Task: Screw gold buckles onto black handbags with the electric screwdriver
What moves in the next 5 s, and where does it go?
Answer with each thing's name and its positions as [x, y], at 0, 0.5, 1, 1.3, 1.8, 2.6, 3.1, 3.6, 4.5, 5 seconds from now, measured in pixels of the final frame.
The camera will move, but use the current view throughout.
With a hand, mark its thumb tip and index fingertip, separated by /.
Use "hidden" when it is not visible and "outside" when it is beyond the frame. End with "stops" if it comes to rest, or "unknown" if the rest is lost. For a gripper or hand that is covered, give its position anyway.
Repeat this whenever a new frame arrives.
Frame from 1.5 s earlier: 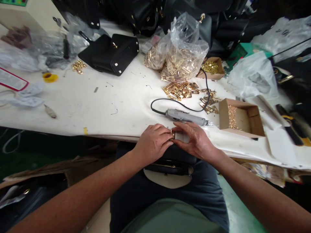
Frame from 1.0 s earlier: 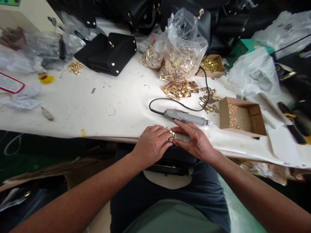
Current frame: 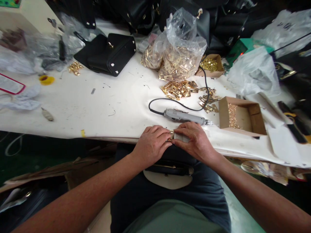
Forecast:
right hand: [173, 140]/[174, 133] [173, 139]/[173, 133] [173, 140]/[172, 132] [174, 140]/[172, 134] [174, 140]/[172, 135] [175, 138]/[173, 135] [175, 138]/[173, 135] [174, 139]/[173, 135] [174, 140]/[172, 135] [200, 115]/[194, 114]

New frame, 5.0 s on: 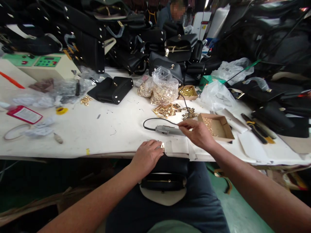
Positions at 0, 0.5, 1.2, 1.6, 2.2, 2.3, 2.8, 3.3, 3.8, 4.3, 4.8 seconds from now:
grey electric screwdriver: [171, 131] [171, 131] [171, 131] [172, 131] [171, 131] [171, 131] [172, 132] [170, 132] [194, 112] [191, 116] [181, 117]
black handbag with beige lining: [164, 173] [165, 176] [164, 176] [164, 175] [163, 176] [163, 176] [164, 177] [165, 169] [168, 167] [165, 176] [164, 173]
right hand: [180, 128]/[177, 128] [175, 135]/[174, 130] [176, 136]/[174, 128] [178, 137]/[175, 129] [178, 139]/[176, 129] [178, 139]/[175, 129] [176, 138]/[176, 129] [177, 136]/[173, 132] [197, 115]/[190, 116] [178, 122]/[182, 124] [170, 122]/[174, 127]

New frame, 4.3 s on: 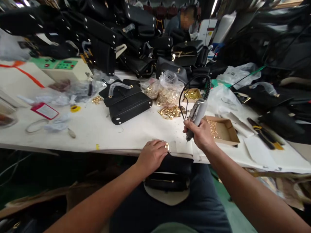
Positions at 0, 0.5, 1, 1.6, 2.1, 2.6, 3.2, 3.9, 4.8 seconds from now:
grey electric screwdriver: [196, 116] [187, 117] [187, 117] [183, 119] [180, 120] [179, 121] [179, 117] [174, 120] [174, 122]
left hand: [166, 153]/[169, 151] [166, 152]/[169, 150] [166, 153]/[169, 150] [172, 157]/[169, 151] [170, 154]/[169, 150] [170, 154]/[169, 150] [170, 156]/[168, 150] stops
right hand: [184, 122]/[187, 124] [175, 121]/[179, 126] [175, 122]/[179, 125] [173, 120]/[176, 128] [169, 121]/[173, 130] [168, 122]/[173, 130] [167, 120]/[172, 129] [159, 127]/[166, 135] [159, 130]/[166, 134]

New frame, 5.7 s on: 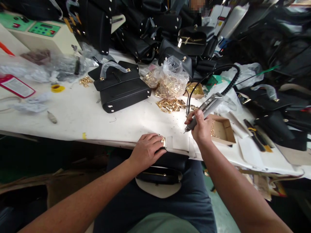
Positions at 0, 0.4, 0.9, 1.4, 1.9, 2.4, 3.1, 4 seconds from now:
grey electric screwdriver: [204, 110] [197, 110] [185, 117] [181, 118] [182, 118] [180, 118] [177, 122] [175, 123]
right hand: [197, 111]/[192, 119] [189, 111]/[187, 119] [181, 118]/[175, 125] [176, 121]/[171, 127] [178, 120]/[172, 127] [174, 122]/[170, 128] [162, 134]/[165, 135] [159, 132]/[164, 134]

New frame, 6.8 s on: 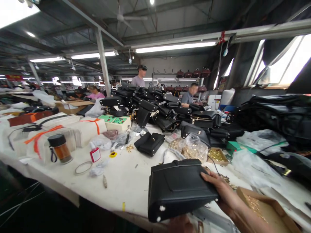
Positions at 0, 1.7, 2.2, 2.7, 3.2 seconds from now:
black handbag with plastic-wrapped handle: [181, 189] [237, 158] hidden hidden hidden
right hand: [200, 170]/[202, 174] [278, 156]/[283, 167] [205, 167]/[205, 158] outside/[223, 229] outside

